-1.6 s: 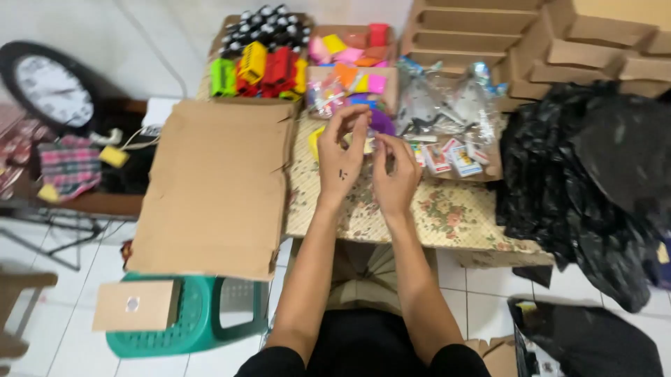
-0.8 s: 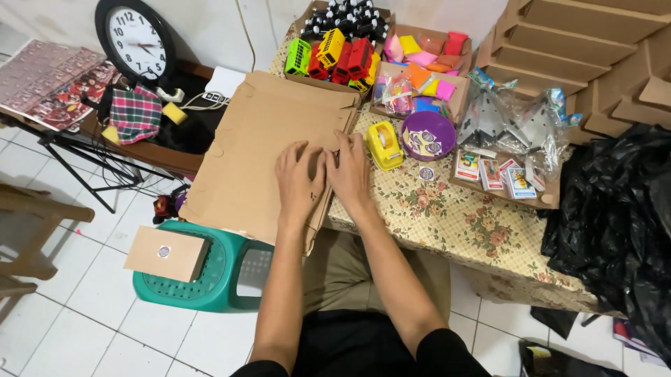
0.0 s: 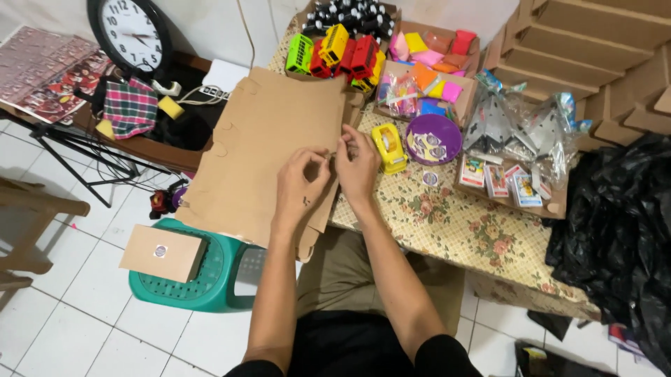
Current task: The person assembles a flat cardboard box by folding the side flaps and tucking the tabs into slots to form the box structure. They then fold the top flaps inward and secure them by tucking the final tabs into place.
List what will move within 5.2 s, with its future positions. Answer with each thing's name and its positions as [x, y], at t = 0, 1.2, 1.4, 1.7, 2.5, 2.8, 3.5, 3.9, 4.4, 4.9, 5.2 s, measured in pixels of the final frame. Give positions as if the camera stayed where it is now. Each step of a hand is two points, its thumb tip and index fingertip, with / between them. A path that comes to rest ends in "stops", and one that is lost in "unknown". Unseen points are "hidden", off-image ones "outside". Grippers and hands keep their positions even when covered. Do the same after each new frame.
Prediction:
brown die-cut cardboard box blank: [266, 157] [278, 158] [277, 154] [286, 152] [444, 76] [505, 84] [531, 80] [522, 70] [521, 60] [479, 53] [480, 58]
left hand: [328, 162]/[326, 165] [295, 171]/[294, 161] [288, 169]/[285, 157] [309, 176]/[307, 163] [379, 130]/[344, 121] [381, 124]/[396, 107] [473, 70]/[468, 63] [496, 56]/[448, 71] [499, 111]/[484, 98] [508, 92]/[493, 81] [512, 93]/[500, 81]
right hand: [341, 142]/[345, 127] [326, 152]/[341, 126] [329, 148]/[351, 133] [331, 149]/[348, 139] [477, 132]/[488, 119] [536, 133]/[529, 128] [555, 114]/[552, 106] [550, 115]/[567, 100] [553, 113]/[573, 105] [528, 95]/[530, 93] [541, 89]/[528, 93]

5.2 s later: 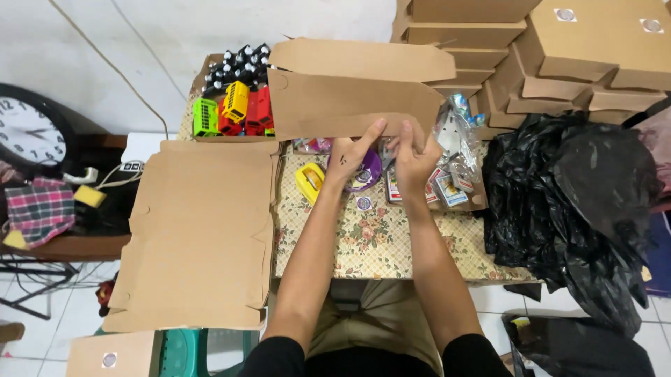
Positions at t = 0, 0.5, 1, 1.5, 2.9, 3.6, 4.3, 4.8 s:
brown die-cut cardboard box blank: [359, 88] [372, 88] [386, 92] [367, 91] [361, 111] [338, 109] [365, 99] [309, 88]
left hand: [387, 126]/[376, 114] [328, 116]/[312, 117] [329, 112]/[326, 103] [321, 112]/[317, 121] [325, 123]/[335, 105] [315, 102]/[286, 101] [382, 140]/[363, 110] [318, 95]/[303, 100]
right hand: [406, 120]/[398, 125] [415, 128]/[412, 120] [432, 124]/[428, 117] [436, 120]/[430, 105] [345, 132]/[347, 111] [366, 148]/[373, 114] [392, 121]/[392, 114] [370, 123]/[387, 100]

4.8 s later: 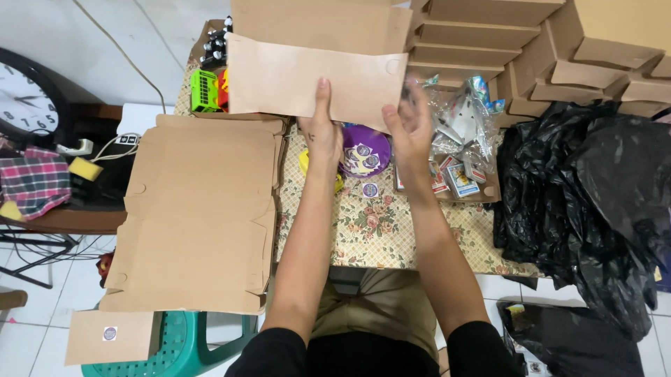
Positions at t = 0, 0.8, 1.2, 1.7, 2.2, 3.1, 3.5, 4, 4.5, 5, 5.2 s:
brown die-cut cardboard box blank: [320, 61] [376, 64] [382, 67] [399, 66] [434, 70] [412, 107] [386, 90] [320, 71] [363, 67] [366, 63] [372, 63]
left hand: [330, 69]/[312, 74] [366, 92]/[351, 86] [369, 95]/[353, 88] [359, 88]/[348, 88] [367, 107]/[361, 87] [364, 112]/[368, 118] [346, 100]/[357, 102] [315, 83]/[312, 86] [374, 103]/[356, 92] [356, 94]/[353, 92] [338, 91]/[345, 90]
right hand: [387, 104]/[405, 79] [425, 100]/[421, 98] [420, 100]/[424, 95] [439, 100]/[443, 95] [473, 94]/[481, 95] [437, 99]/[446, 84] [409, 114]/[412, 98] [400, 123]/[406, 83] [396, 109]/[393, 110] [409, 101]/[405, 109] [412, 101]/[407, 108]

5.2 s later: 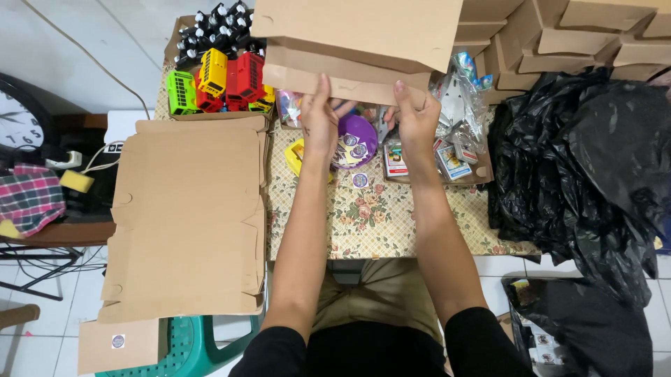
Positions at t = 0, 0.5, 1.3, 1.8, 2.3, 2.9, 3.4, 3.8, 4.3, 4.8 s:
brown die-cut cardboard box blank: [354, 44] [342, 51] [346, 62] [340, 80] [305, 72] [331, 81] [357, 80] [367, 65] [333, 52] [351, 53]
left hand: [322, 77]/[330, 76] [278, 79]/[284, 81] [266, 82]/[268, 71] [283, 81]/[287, 80] [256, 88]/[259, 83] [268, 79]/[276, 68] [271, 95]/[284, 81] [314, 78]/[315, 50] [298, 78]/[292, 70] [353, 83]/[351, 76]
right hand: [400, 82]/[395, 89] [384, 86]/[383, 83] [392, 94]/[411, 70] [389, 86]/[463, 39] [385, 127]/[368, 71] [394, 91]/[410, 57] [444, 74]/[455, 67] [417, 81]/[425, 72] [435, 73]/[457, 43] [392, 88]/[389, 78]

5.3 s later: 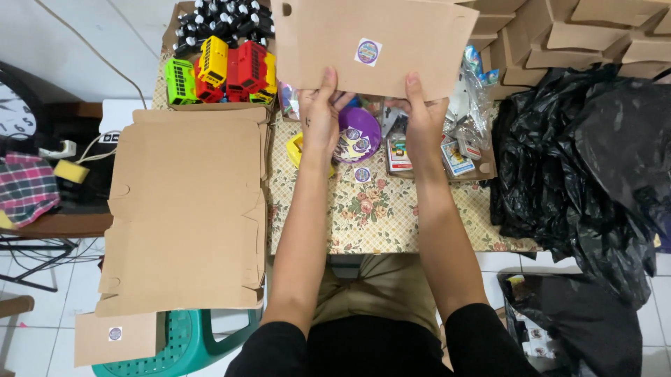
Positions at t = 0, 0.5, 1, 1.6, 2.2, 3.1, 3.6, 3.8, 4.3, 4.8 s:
brown die-cut cardboard box blank: [372, 47] [375, 49] [360, 54] [349, 73] [345, 65] [350, 77] [363, 67] [397, 59] [392, 96] [405, 104]
left hand: [328, 71]/[338, 68] [294, 71]/[303, 64] [284, 73]/[298, 63] [276, 73]/[264, 65] [301, 79]/[299, 54] [315, 95]/[323, 76] [310, 88]/[317, 68] [313, 85]/[289, 34] [317, 91]/[291, 35] [322, 80]/[319, 47]
right hand: [412, 78]/[408, 64] [425, 77]/[416, 63] [443, 79]/[427, 57] [414, 84]/[419, 58] [425, 83]/[424, 54] [390, 122]/[394, 90] [414, 102]/[414, 77] [456, 96]/[449, 71] [520, 69]/[529, 21] [367, 69]/[364, 32]

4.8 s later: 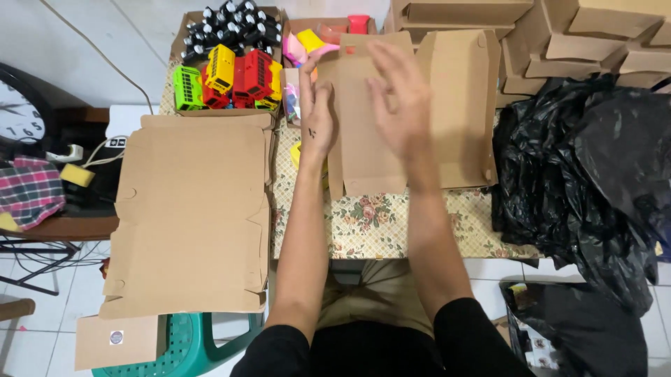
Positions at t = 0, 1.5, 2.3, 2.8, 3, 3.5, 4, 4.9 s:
brown die-cut cardboard box blank: [407, 113] [398, 109] [399, 108] [395, 103] [391, 105] [384, 97] [372, 99] [363, 121]
left hand: [326, 90]/[324, 59] [330, 46]/[336, 45] [355, 66]/[348, 39] [346, 57]/[342, 33] [329, 41]/[333, 30] [373, 41]/[375, 9] [355, 44]/[366, 30] [366, 74]/[362, 70]
right hand: [369, 80]/[367, 46] [379, 47]/[380, 40] [368, 47]/[370, 43] [385, 44]/[389, 42] [379, 49]/[382, 43] [382, 42]/[385, 16] [383, 60]/[388, 46] [382, 65]/[382, 60]

